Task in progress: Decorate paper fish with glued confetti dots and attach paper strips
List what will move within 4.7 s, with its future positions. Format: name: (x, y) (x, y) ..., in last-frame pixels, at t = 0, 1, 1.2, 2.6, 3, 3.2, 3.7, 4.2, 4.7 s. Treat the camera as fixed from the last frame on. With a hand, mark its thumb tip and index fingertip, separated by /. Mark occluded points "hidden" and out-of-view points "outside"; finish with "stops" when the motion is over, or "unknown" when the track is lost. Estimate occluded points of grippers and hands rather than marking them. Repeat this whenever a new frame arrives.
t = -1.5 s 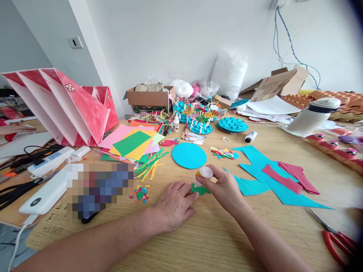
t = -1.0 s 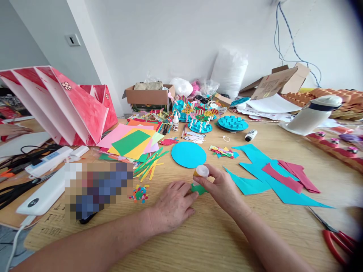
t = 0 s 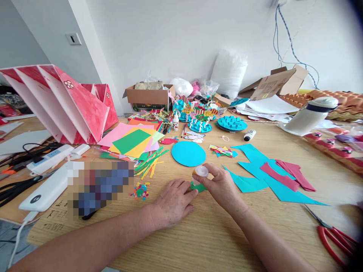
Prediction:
small white glue bottle with yellow label: (200, 173) (207, 170) (209, 170) (204, 173) stops
right hand: (195, 174)/(199, 179) (201, 175)/(200, 170) (201, 175)/(201, 170) (196, 178)/(202, 179) (196, 177)/(200, 179) (196, 178)/(200, 181) (196, 178)/(200, 178) stops

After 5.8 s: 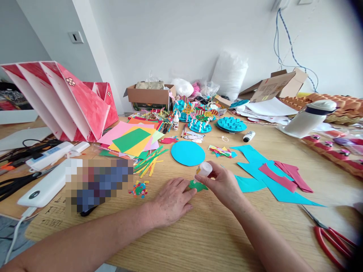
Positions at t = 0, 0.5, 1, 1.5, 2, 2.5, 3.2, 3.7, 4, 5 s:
left hand: (192, 207)/(197, 192) (191, 208)/(196, 190) (190, 204)/(191, 194) (188, 198)/(192, 193) (188, 200)/(191, 195) (188, 200)/(191, 196) (190, 203)/(197, 194) (192, 207)/(198, 194) (196, 210)/(200, 193) (197, 210)/(200, 193)
right hand: (196, 175)/(200, 175) (197, 177)/(200, 176) (196, 179)/(199, 177) (196, 180)/(199, 180) (195, 178)/(198, 177) (198, 182)/(202, 182) (199, 182)/(203, 183) (201, 179)/(204, 180) (202, 179)/(205, 179) (202, 179)/(207, 179)

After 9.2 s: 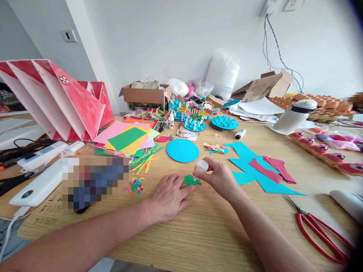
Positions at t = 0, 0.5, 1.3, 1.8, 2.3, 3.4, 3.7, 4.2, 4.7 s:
left hand: (190, 203)/(194, 188) (190, 204)/(190, 188) (188, 203)/(189, 188) (187, 203)/(187, 187) (188, 204)/(187, 190) (181, 189)/(185, 190) stops

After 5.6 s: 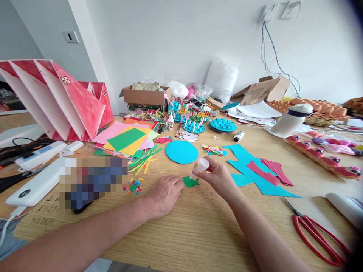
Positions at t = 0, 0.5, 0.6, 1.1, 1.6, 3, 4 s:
small white glue bottle with yellow label: (201, 166) (197, 169) (195, 168) (193, 171) (197, 170) (229, 147) (212, 141)
left hand: (179, 190)/(182, 191) (180, 190)/(183, 191) (180, 190)/(183, 191) (180, 190)/(183, 191) (180, 190)/(183, 190) (176, 184)/(185, 184) (184, 196)/(185, 200)
right hand: (193, 171)/(198, 170) (189, 174)/(194, 173) (187, 174)/(193, 174) (188, 177)/(193, 175) (190, 178)/(194, 176) (231, 147)/(229, 146) (212, 144)/(211, 140)

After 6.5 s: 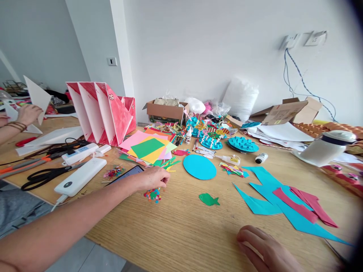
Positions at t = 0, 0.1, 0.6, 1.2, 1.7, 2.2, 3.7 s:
left hand: (163, 185)/(162, 186) (163, 184)/(162, 187) (166, 188)/(166, 190) (176, 201)/(179, 205) (191, 201)/(193, 203) (201, 190)/(201, 191) (200, 196)/(202, 194)
right hand: (240, 241)/(240, 252) (238, 241)/(239, 251) (234, 240)/(234, 252) (214, 229)/(213, 239) (197, 201)/(195, 202) (199, 190)/(197, 192) (200, 193)/(205, 201)

